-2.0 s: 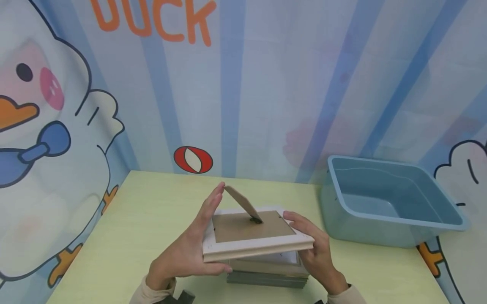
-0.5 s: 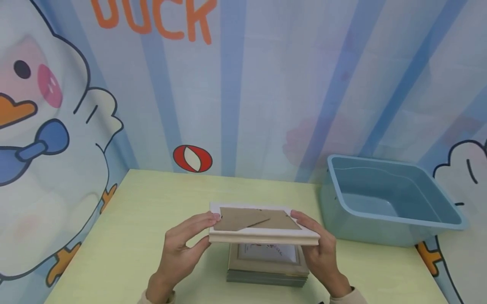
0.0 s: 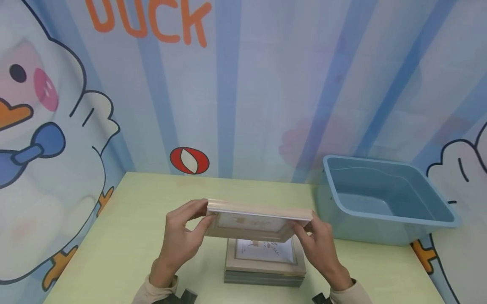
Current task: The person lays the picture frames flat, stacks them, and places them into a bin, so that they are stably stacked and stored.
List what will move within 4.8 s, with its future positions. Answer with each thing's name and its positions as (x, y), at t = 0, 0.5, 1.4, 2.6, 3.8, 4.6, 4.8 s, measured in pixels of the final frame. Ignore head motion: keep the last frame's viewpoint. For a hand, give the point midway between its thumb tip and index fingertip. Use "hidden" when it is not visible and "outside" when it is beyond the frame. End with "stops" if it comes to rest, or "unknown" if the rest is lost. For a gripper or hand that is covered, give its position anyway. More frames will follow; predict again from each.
cream picture frame with plant print: (257, 220) (251, 229) (250, 230) (250, 235) (265, 229) (267, 234) (267, 235)
left hand: (218, 206) (215, 203) (213, 204) (211, 215) (231, 208) (235, 214) (235, 215)
right hand: (286, 212) (290, 207) (287, 217) (289, 225) (300, 222) (298, 230) (297, 230)

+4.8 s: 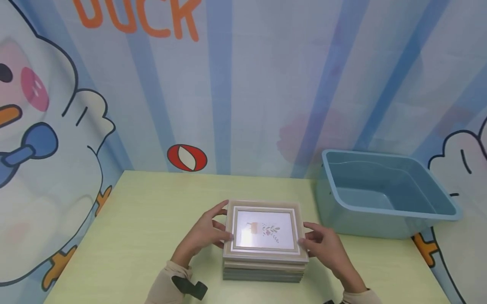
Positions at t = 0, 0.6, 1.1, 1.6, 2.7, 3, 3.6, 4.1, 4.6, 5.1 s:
blue plastic bin: (382, 193) (382, 193) (382, 193) (382, 193) (382, 193) (382, 193) (373, 191) (346, 187) (343, 186) (327, 183)
left hand: (233, 212) (234, 216) (233, 217) (233, 217) (254, 220) (255, 221) unknown
right hand: (296, 226) (296, 230) (295, 230) (296, 231) (377, 195) (390, 199) (373, 202) (344, 197) (378, 188) (360, 191)

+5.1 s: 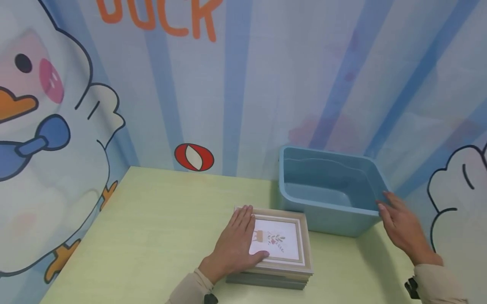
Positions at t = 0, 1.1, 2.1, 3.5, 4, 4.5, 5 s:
blue plastic bin: (334, 190) (278, 181) stops
left hand: (260, 226) (259, 226) (233, 216) (234, 223) (235, 221) (235, 214) (238, 217)
right hand: (368, 200) (316, 191) (304, 225) (300, 231) (307, 224) (304, 227) (301, 228)

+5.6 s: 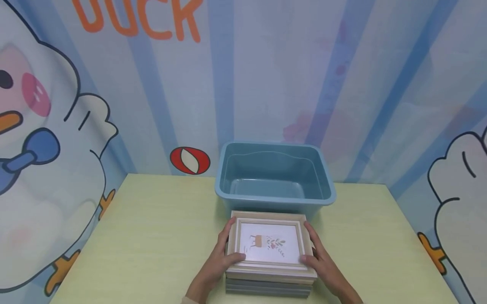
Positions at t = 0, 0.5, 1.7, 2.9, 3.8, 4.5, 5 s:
cream picture frame with plant print: (270, 245) (270, 251) (277, 231) (276, 145) (273, 151) (274, 160) (272, 163)
stack of picture frames: (269, 284) (270, 291) (276, 286) (273, 187) stops
left hand: (240, 228) (240, 233) (235, 209) (235, 132) (244, 141) (246, 150) (245, 153)
right hand: (297, 228) (298, 234) (316, 211) (308, 135) (299, 143) (298, 153) (296, 156)

